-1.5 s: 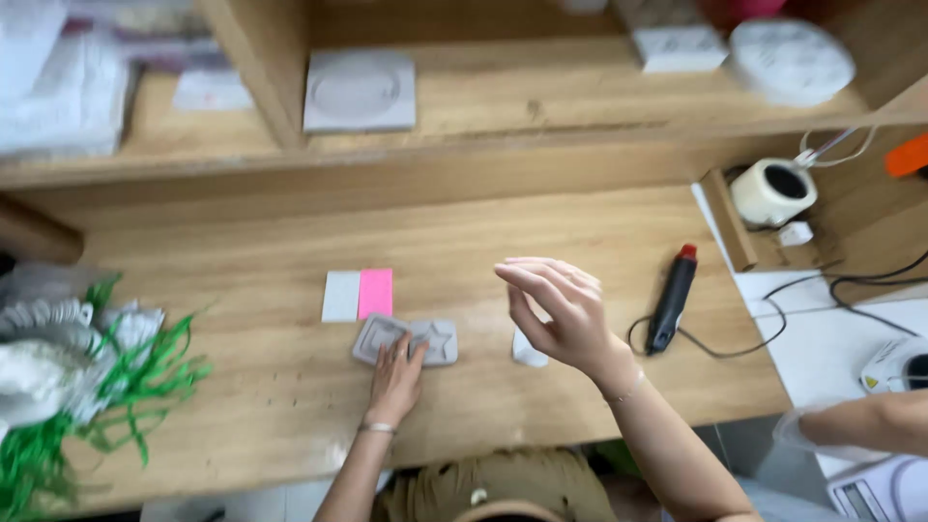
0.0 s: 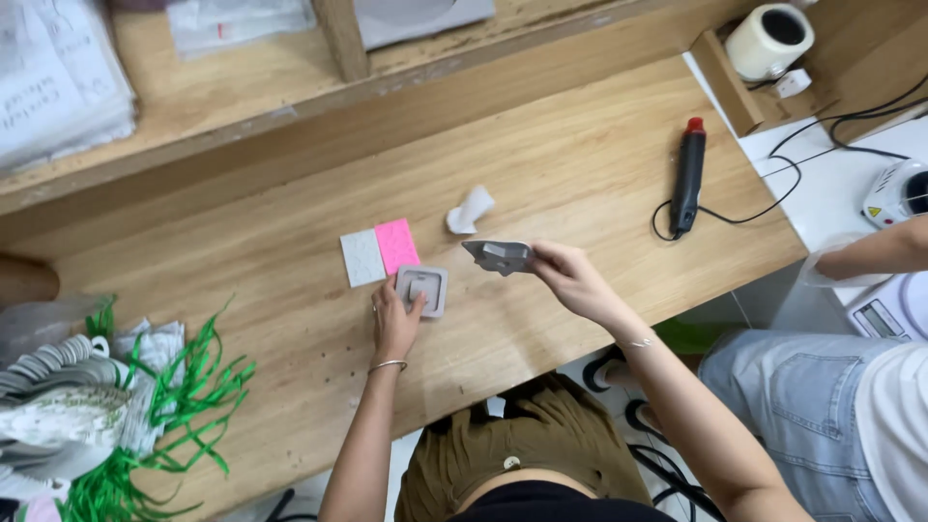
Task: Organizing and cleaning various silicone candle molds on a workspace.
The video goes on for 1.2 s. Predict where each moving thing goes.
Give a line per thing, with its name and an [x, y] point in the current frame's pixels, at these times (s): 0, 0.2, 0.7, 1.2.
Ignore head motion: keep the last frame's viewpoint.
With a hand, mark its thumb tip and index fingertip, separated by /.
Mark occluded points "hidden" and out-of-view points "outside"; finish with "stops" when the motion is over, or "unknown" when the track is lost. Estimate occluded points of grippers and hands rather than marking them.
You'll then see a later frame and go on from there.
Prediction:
square gray silicone mold: [422, 290] [419, 291] [424, 303] [564, 217]
gray silicone mold with irregular cavity: [499, 257] [592, 157] outside outside
left hand: [425, 294]/[393, 273] [427, 297]/[390, 274] [422, 312]/[401, 305] [543, 236]/[506, 165]
right hand: [526, 261]/[513, 256] [634, 179]/[611, 146] outside outside

